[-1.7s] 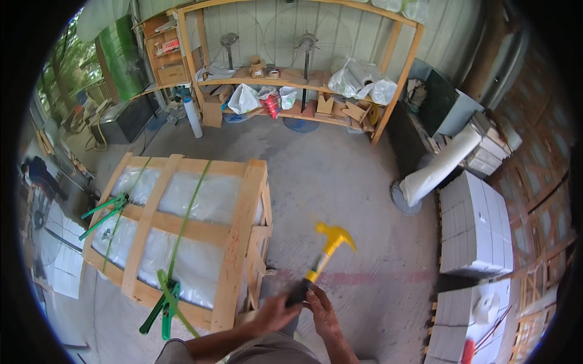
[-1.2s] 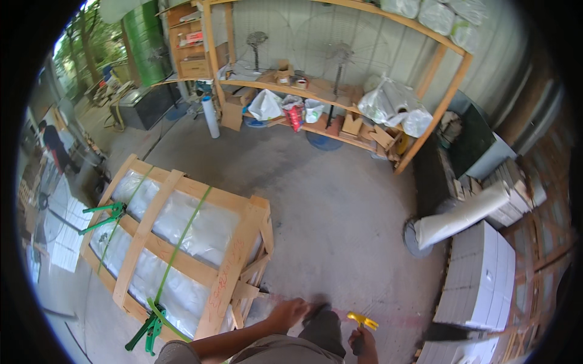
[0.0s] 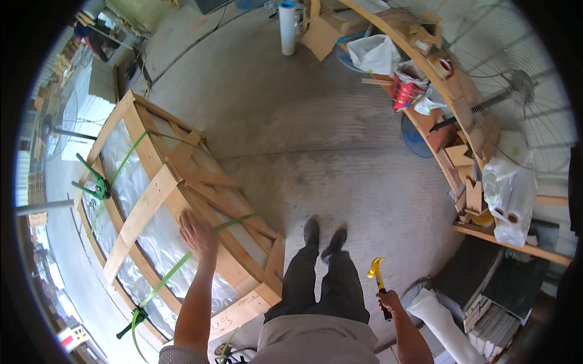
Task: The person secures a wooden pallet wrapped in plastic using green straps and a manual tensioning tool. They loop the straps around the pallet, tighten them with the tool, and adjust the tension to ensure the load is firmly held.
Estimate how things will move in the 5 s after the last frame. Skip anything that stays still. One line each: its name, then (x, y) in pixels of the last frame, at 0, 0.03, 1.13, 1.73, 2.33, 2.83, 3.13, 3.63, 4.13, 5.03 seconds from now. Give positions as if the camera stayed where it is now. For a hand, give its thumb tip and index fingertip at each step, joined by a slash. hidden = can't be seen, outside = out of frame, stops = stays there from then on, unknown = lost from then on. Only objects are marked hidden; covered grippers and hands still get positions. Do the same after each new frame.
yellow claw hammer with black grip: (381, 287) (380, 282) (289, 224) (271, 220) (272, 218) (297, 224) (316, 212) (313, 219) (262, 280) (212, 258)
green plastic strap: (167, 278) (167, 278) (167, 278) (233, 271) (235, 265) (158, 291) stops
right hand: (377, 295)/(380, 299) (376, 290)/(379, 294) (288, 227)/(287, 235) (270, 225)/(269, 229) (270, 224)/(272, 229) (298, 233)/(300, 240) (317, 225)/(322, 229) (326, 240)/(330, 239) (283, 299)/(287, 299) (226, 291)/(232, 294)

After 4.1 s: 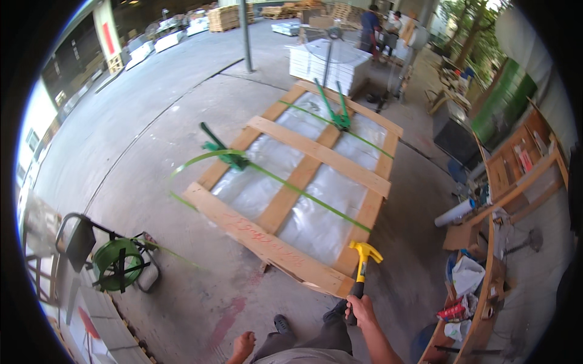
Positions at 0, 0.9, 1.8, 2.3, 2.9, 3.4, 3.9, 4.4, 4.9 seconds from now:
yellow claw hammer with black grip: (361, 278) (359, 237) (304, 278) (307, 267) (309, 280) (296, 276) (279, 243) stops
left hand: (254, 334)/(255, 334) (201, 307)/(206, 311) (145, 265)/(146, 269) (134, 253)/(137, 256) (138, 222)/(140, 227) (165, 160)/(167, 164) (203, 142)/(201, 148) (213, 162)/(211, 165) (212, 159)/(210, 161)
right hand: (351, 298)/(353, 301) (313, 253)/(310, 258) (289, 263)/(290, 272) (293, 250)/(285, 257) (292, 261)/(294, 267) (281, 268)/(281, 280) (200, 130)/(201, 127) (213, 133)/(216, 132) (255, 153)/(256, 158)

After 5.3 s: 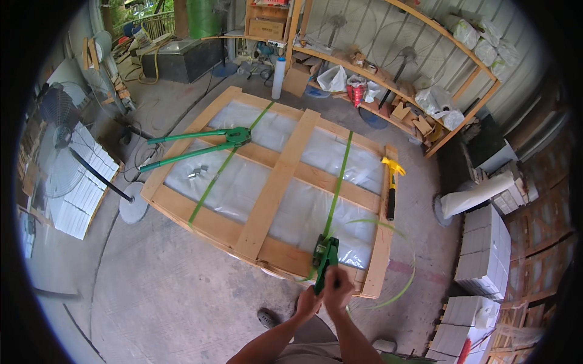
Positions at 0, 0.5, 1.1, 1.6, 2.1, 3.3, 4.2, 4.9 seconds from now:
green plastic strap: (333, 206) (333, 206) (333, 206) (333, 206) (333, 206) (333, 206) (333, 206) (328, 222)
left hand: (328, 288)/(320, 294) (328, 285)/(321, 293) (329, 291)/(322, 297) (328, 287)/(322, 293) (259, 254)/(261, 258) (224, 191)/(226, 196) (319, 236)/(315, 237) (321, 232)/(321, 235)
right hand: (335, 264)/(335, 262) (352, 212)/(352, 213) (350, 215)/(348, 215) (350, 213)/(345, 214) (345, 220)/(341, 221) (331, 263)/(328, 264) (345, 235)/(340, 237) (330, 225)/(328, 231)

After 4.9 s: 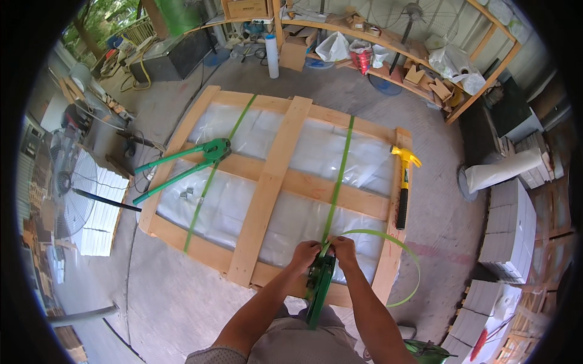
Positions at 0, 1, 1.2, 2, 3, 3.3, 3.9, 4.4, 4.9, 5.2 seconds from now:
long-handled green strap crimper: (189, 163) (189, 163) (189, 163) (180, 165) (338, 211) (341, 216) (331, 232) (332, 232) (331, 235) (327, 237)
green plastic strap: (326, 238) (332, 211) stops
left hand: (319, 247)/(321, 249) (283, 236)/(288, 234) (214, 196)/(221, 200) (165, 167)/(171, 179) (333, 217)/(316, 229) (337, 208)/(321, 224) (274, 172)/(273, 197) (264, 180)/(269, 201) (268, 186)/(270, 200) (182, 154)/(190, 164)
right hand: (330, 238)/(329, 244) (345, 241)/(343, 242) (357, 264)/(354, 265) (355, 283)/(355, 283) (382, 226)/(380, 216) (371, 233)/(367, 217) (414, 224)/(405, 236) (414, 228)/(404, 241) (412, 236)/(401, 248) (454, 242)/(448, 242)

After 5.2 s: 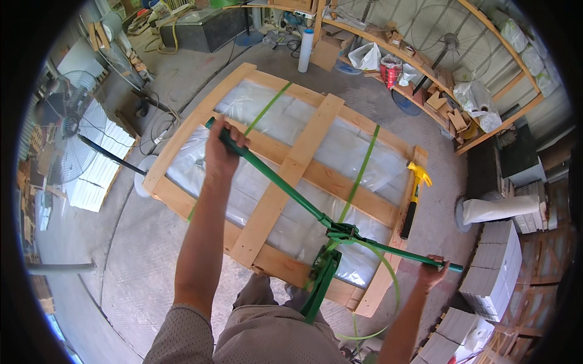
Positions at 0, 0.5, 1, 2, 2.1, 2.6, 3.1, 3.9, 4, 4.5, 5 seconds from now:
long-handled green strap crimper: (341, 231) (332, 237) (341, 239) (432, 272) (434, 273) (447, 289) (416, 304) (413, 315) (415, 313) (394, 284) (433, 289)
left hand: (221, 117)/(227, 129) (239, 99)/(240, 134) (253, 96)/(251, 131) (219, 80)/(230, 100) (218, 82)/(229, 102) (189, 113)/(204, 140) (211, 192)/(244, 217) (351, 152)/(351, 175) (348, 144)/(343, 164) (194, 188)/(222, 212) (462, 323)/(458, 318)
right hand: (449, 261)/(443, 259) (472, 255)/(464, 267) (500, 269)/(494, 263) (492, 268)/(480, 271) (493, 269)/(480, 272) (480, 307)/(476, 306) (462, 311)/(461, 307) (473, 276)/(469, 270) (465, 281)/(459, 273) (399, 298)/(401, 298) (401, 293)/(401, 291)

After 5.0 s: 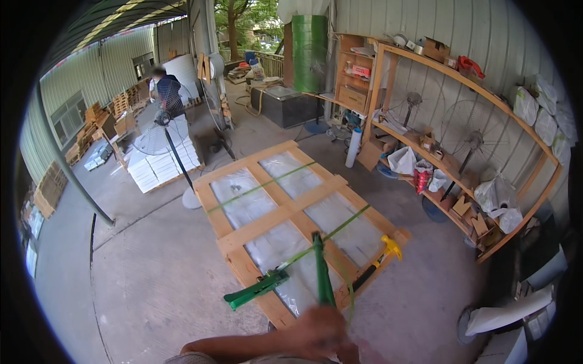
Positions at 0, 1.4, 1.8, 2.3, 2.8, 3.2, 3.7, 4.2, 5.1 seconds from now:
green strap tensioner: (258, 288) (258, 288) (258, 288) (258, 288) (264, 287) (268, 286) (274, 285) (274, 290) (283, 290)
long-handled green strap crimper: (323, 278) (326, 265) (317, 264) (308, 246) stops
green plastic strap: (301, 255) (296, 275) (315, 265) (311, 257) stops
left hand: (341, 333)/(342, 329) (283, 313)/(284, 319) (307, 341)/(309, 337) (252, 338)/(257, 335) (226, 312)/(232, 319) (240, 310)/(244, 311) (239, 296)/(241, 300) (262, 293)/(259, 308) (263, 301)/(256, 309)
right hand: (339, 345)/(343, 347) (344, 317)/(350, 317) (332, 310)/(332, 309) (307, 302)/(294, 306) (339, 290)/(355, 287) (256, 294)/(260, 296) (260, 288)/(259, 292) (260, 296)/(255, 301) (259, 298)/(263, 308)

